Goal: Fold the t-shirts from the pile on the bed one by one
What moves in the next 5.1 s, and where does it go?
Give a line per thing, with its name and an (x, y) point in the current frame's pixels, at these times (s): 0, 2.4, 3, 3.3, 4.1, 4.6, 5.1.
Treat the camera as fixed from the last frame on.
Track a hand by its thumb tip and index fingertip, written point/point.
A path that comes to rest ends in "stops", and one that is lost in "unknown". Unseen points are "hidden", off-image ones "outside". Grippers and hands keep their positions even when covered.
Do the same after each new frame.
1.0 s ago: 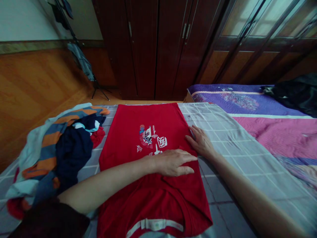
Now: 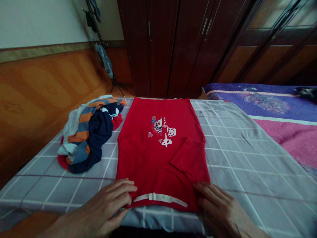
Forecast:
red t-shirt with printed front: (162, 145) (163, 125) (164, 123) (165, 121) stops
right hand: (209, 210)/(197, 209) (184, 104)/(189, 109) (185, 107)/(187, 110) (184, 105)/(185, 102) (170, 114)/(174, 107) (173, 112)/(176, 106) (173, 112)/(175, 107)

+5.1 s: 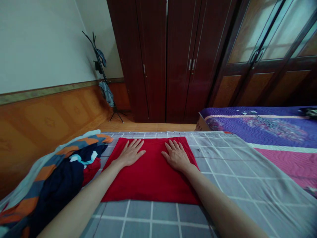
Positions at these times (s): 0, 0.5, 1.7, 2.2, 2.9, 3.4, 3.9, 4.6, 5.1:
left hand: (145, 152)/(144, 142) (117, 153)/(117, 148) (131, 204)/(131, 201) (145, 206)/(148, 202) (155, 204)/(152, 204) (156, 204)/(157, 203) (140, 186)/(136, 163) (137, 166)/(135, 153) (137, 170)/(132, 154)
right hand: (163, 152)/(166, 143) (163, 152)/(166, 143) (163, 152)/(166, 144) (151, 161)/(154, 151) (151, 161)/(155, 153) (146, 170)/(148, 157) (145, 170)/(149, 157) (137, 183)/(138, 165) (152, 188)/(153, 166)

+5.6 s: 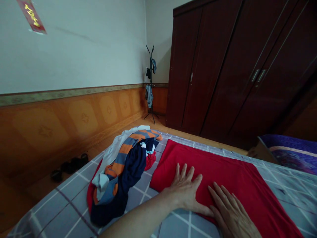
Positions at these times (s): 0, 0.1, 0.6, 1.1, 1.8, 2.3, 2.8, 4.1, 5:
left hand: (219, 219)/(204, 175) (218, 221)/(202, 174) (218, 226)/(204, 177) (212, 216)/(198, 170) (209, 210)/(197, 170) (196, 175)/(186, 157) (212, 170)/(204, 155) (209, 181)/(202, 163) (180, 192)/(182, 173)
right hand: (215, 215)/(208, 193) (214, 219)/(207, 197) (220, 225)/(216, 200) (233, 217)/(232, 195) (215, 187)/(217, 172) (230, 185)/(236, 173) (232, 185)/(237, 174) (234, 184)/(237, 174) (264, 206)/(268, 202)

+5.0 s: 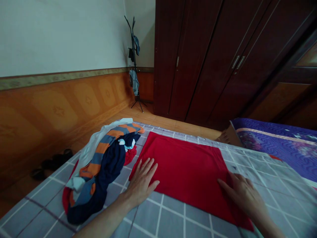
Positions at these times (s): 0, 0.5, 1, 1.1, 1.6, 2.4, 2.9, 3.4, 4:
red t-shirt with printed front: (186, 170) (183, 167) (171, 164) (167, 163) (158, 156) (157, 161) (159, 162) (173, 198) (169, 192)
left hand: (156, 180)/(158, 163) (151, 173)/(153, 160) (142, 161)/(144, 154) (139, 158)/(143, 153) (139, 155)/(139, 152) (132, 168)/(137, 159) (136, 173)/(139, 161) (149, 184)/(151, 173) (149, 152)/(149, 153)
right hand: (220, 180)/(223, 176) (227, 197)/(232, 201) (191, 157)/(193, 152) (171, 149)/(174, 143) (142, 170)/(137, 162) (173, 190)/(170, 178) (180, 191)/(173, 178) outside/(209, 229) (179, 236)/(176, 204)

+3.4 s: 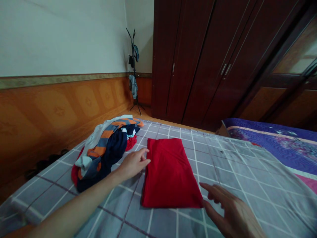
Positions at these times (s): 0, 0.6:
left hand: (148, 160)/(150, 153) (149, 141)/(148, 142)
right hand: (203, 199)/(197, 187) (174, 199)/(171, 173)

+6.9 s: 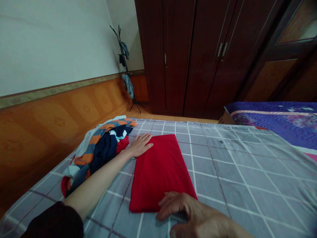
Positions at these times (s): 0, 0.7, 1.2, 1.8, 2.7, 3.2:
left hand: (154, 146)/(153, 137) (161, 190)/(167, 167) (147, 150)/(146, 140) (173, 191)/(174, 167) (146, 143)/(141, 139) (150, 144)/(148, 143)
right hand: outside/(158, 225) outside/(159, 223) outside/(159, 222) (170, 195)/(165, 172) (182, 178)/(187, 171) (189, 185)/(185, 180)

